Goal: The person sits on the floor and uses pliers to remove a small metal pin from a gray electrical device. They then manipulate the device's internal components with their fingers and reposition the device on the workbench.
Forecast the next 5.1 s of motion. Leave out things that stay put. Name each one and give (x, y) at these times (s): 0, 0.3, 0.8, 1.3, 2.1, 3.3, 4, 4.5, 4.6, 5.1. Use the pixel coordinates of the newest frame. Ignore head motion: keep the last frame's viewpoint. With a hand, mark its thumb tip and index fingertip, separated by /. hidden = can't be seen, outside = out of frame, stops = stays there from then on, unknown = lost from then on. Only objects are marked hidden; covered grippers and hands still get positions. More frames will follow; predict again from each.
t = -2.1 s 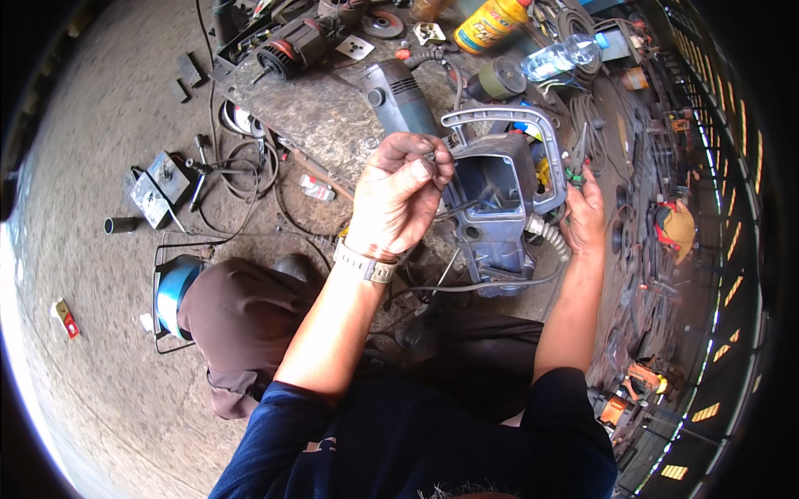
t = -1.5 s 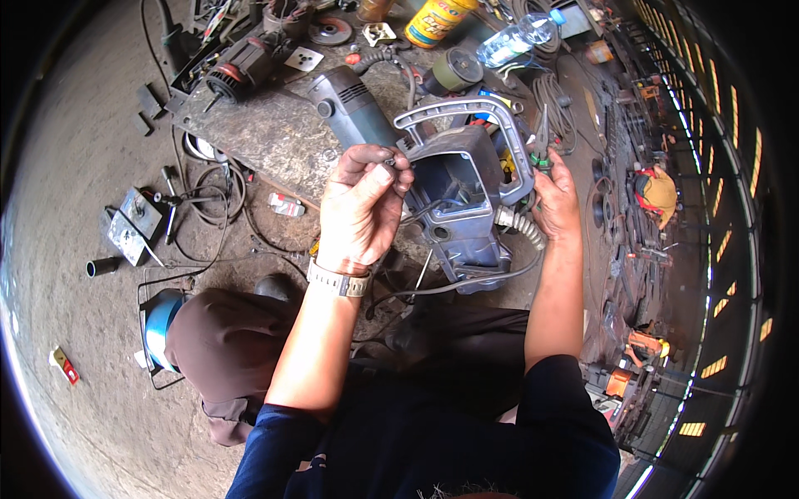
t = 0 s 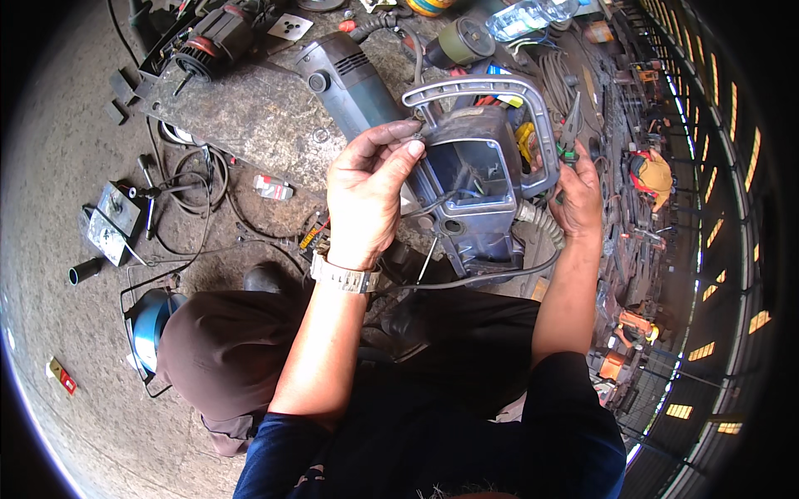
gray electric power tool with loop handle: (457, 181) (460, 179) (461, 180) (454, 179) (464, 178) (469, 179) (456, 176) (437, 171) (435, 171) (463, 198)
green-handled needle-nose pliers: (568, 151) (568, 151) (568, 151) (566, 153) (569, 152) (576, 150) (562, 145) (550, 137) (547, 136) (511, 142)
small metal pin: (418, 136) (419, 134) (416, 132) (389, 131) (403, 133) (407, 133) hidden hidden hidden hidden
left hand: (415, 149)/(408, 126) (418, 148)/(410, 126) (414, 144)/(406, 127) (390, 139)/(385, 128) (405, 142)/(399, 128) (408, 141)/(405, 129) (341, 137)/(339, 127) (324, 137)/(316, 126) (346, 129)/(341, 115) (513, 196)/(492, 95)
right hand: (556, 158)/(553, 135) (555, 158)/(555, 133) (556, 158)/(554, 133) (554, 161)/(551, 135) (556, 159)/(555, 135) (562, 161)/(565, 135) (549, 156)/(549, 128) (539, 148)/(537, 119) (538, 149)/(538, 120) (504, 159)/(501, 119)

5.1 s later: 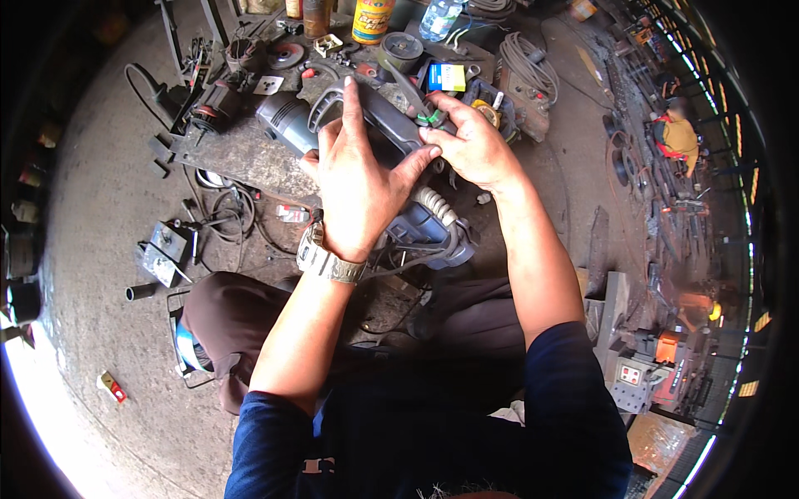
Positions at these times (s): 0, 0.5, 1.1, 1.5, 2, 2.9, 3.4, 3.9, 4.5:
gray electric power tool with loop handle: (387, 168) (382, 171) (371, 170) (372, 165) (372, 168) stops
green-handled needle-nose pliers: (427, 115) (413, 121) (387, 130) (405, 103) (411, 97) (407, 103) (413, 103) (411, 110) (407, 116)
left hand: (426, 153)/(355, 84) (412, 170)/(368, 99) (390, 190)/(347, 119) (387, 168)/(358, 110) (370, 146)/(364, 116) (383, 135)/(374, 122) (384, 141)/(378, 126) stops
right hand: (419, 130)/(418, 101) (408, 139)/(411, 104) (395, 147)/(382, 112) (396, 127)/(381, 101) (398, 120)/(384, 91) (393, 119)/(387, 86) (400, 119)/(391, 96) (400, 132)/(401, 95) (404, 132)/(391, 91)

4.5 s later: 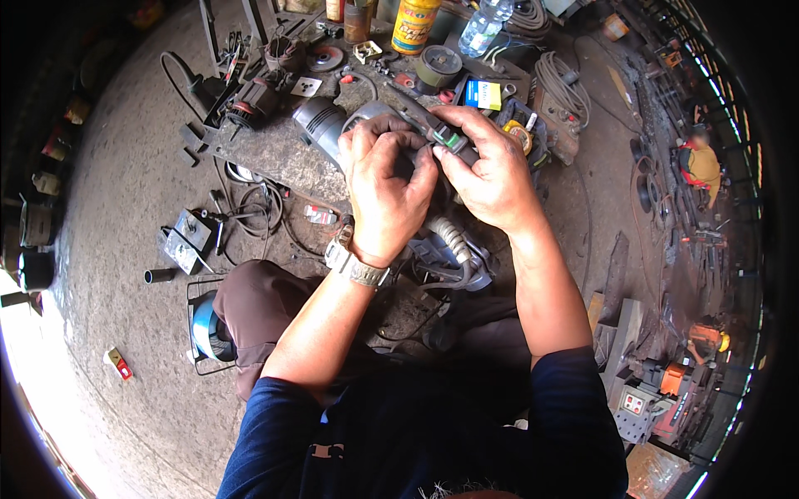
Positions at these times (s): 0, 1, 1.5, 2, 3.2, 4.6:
green-handled needle-nose pliers: (447, 136) (466, 119) (473, 124) (480, 124) (494, 124) (505, 131)
left hand: (423, 153)/(416, 145) (422, 153)/(415, 145) (396, 135)/(392, 131) (375, 112)/(372, 114) (327, 171)/(318, 169) (356, 189)/(343, 168)
right hand: (443, 152)/(433, 110) (446, 134)/(445, 104) (450, 146)/(451, 114) (451, 157)/(471, 113) (463, 151)/(478, 112) (481, 152)/(485, 117)

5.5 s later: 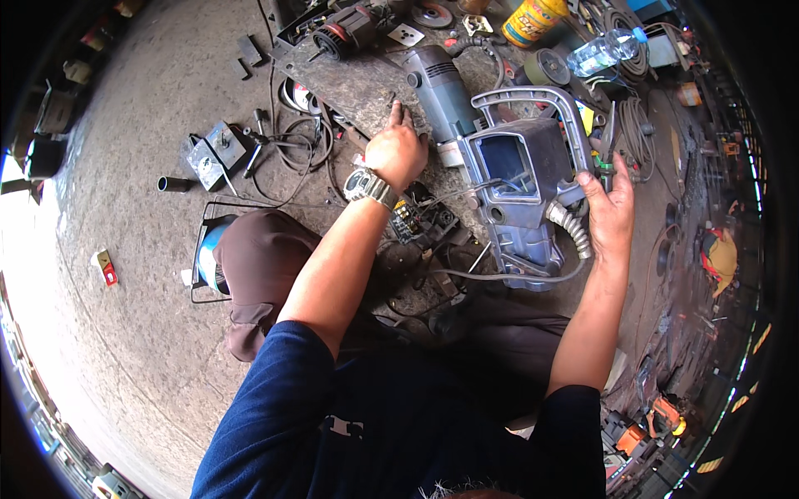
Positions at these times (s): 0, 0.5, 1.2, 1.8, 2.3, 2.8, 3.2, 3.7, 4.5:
gray electric power tool with loop handle: (509, 168) (510, 168) (512, 169) (521, 171) (526, 168) (528, 168) (528, 172) (515, 172) (504, 173)
green-handled needle-nose pliers: (604, 162) (603, 160) (605, 161) (609, 167) (610, 169) (611, 170) (613, 172) (609, 172) (645, 115)
left hand: (424, 139)/(402, 114) (421, 130)/(397, 113) (472, 115)/(465, 110) (515, 143)/(517, 125) (518, 140)/(518, 127) (519, 143)/(519, 128) (520, 141)/(519, 129) (503, 140)/(504, 126) (489, 137)/(492, 124)
right hand: (578, 171)/(591, 141) (579, 170)/(592, 141) (583, 163)/(595, 142) (593, 168)/(598, 150) (598, 170)/(601, 152) (597, 171)/(601, 153) (596, 173)/(601, 154) (596, 180)/(597, 151) (629, 124)/(643, 107)

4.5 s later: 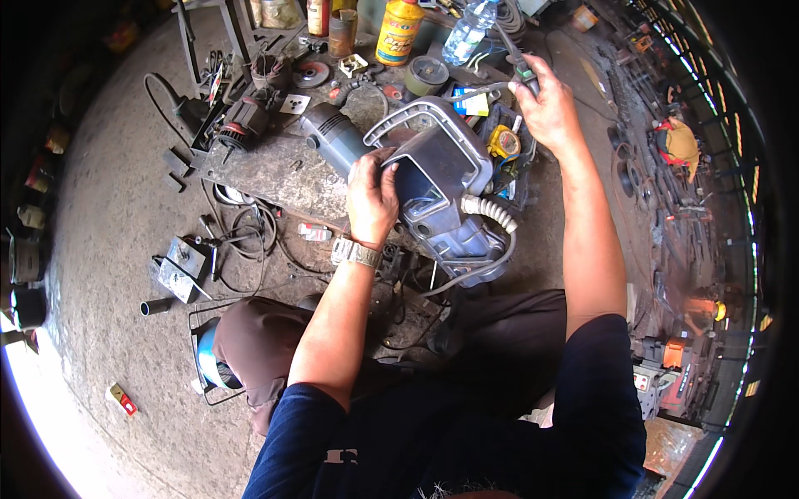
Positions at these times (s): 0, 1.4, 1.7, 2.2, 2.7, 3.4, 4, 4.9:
gray electric power tool with loop handle: (418, 190) (400, 183) (398, 179) (408, 182) (420, 196) (431, 198) stops
green-handled needle-nose pliers: (522, 69) (583, 208) (599, 212) (542, 218) (528, 187) (527, 180) hidden hidden
short gray cable with exposed wires: (477, 91) (474, 65) (478, 66) (473, 68) (473, 87) (476, 97) stops
left hand: (391, 165)/(389, 153) (425, 78)/(401, 78) (426, 75)/(403, 70) (413, 80)/(389, 78) (410, 99)/(379, 115) (409, 113)/(380, 133) (412, 117)/(382, 137) (413, 107)/(390, 125)
right hand: (511, 86)/(517, 62) (568, 209)/(565, 195) (584, 209)/(585, 188) (533, 226)/(534, 198) (523, 203)/(524, 175) (524, 197)/(532, 177) (504, 202)/(510, 175) (505, 192)/(508, 172)

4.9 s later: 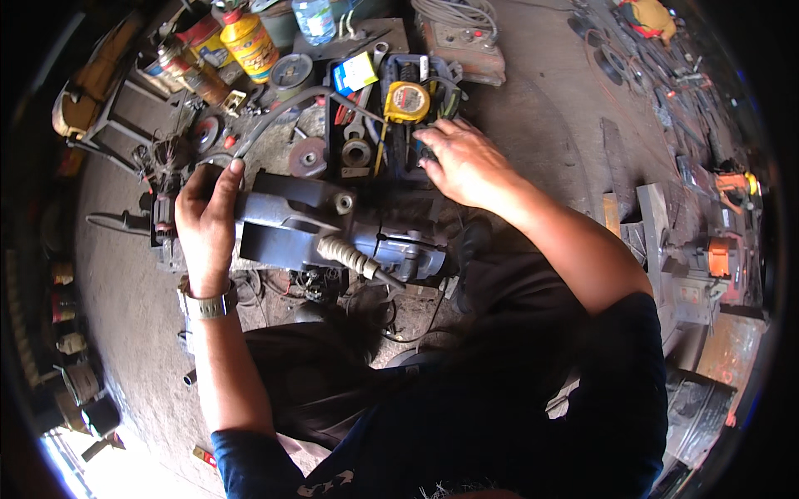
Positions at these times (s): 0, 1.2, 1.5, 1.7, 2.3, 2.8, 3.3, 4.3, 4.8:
gray electric power tool with loop handle: (312, 227) (299, 232) (293, 231) (291, 230) (291, 227) (274, 227) (269, 229) stops
short gray cable with exposed wires: (306, 95) (325, 193) (317, 206) (314, 219) (323, 261) (309, 247) (304, 245) (306, 242) (311, 239)
reddish-brown grinding disc: (308, 157) (308, 157) (308, 157) (308, 157) (308, 157) (308, 157) (297, 155) (275, 144) (249, 139)
left hand: (239, 159)/(235, 186) (234, 206)/(230, 214) (225, 217)/(229, 222) (230, 225)/(230, 229) (273, 277)/(232, 250) (279, 271)/(237, 248) (284, 270)/(241, 246) (284, 261)/(244, 247) (282, 250)/(243, 240)
right hand: (427, 162)/(426, 134) (432, 227)/(427, 212) (434, 233)/(429, 218) (437, 237)/(432, 223) (452, 238)/(439, 233) (351, 146)/(340, 143) (328, 157)/(327, 165) (318, 151)/(321, 153) (308, 136)/(304, 123)

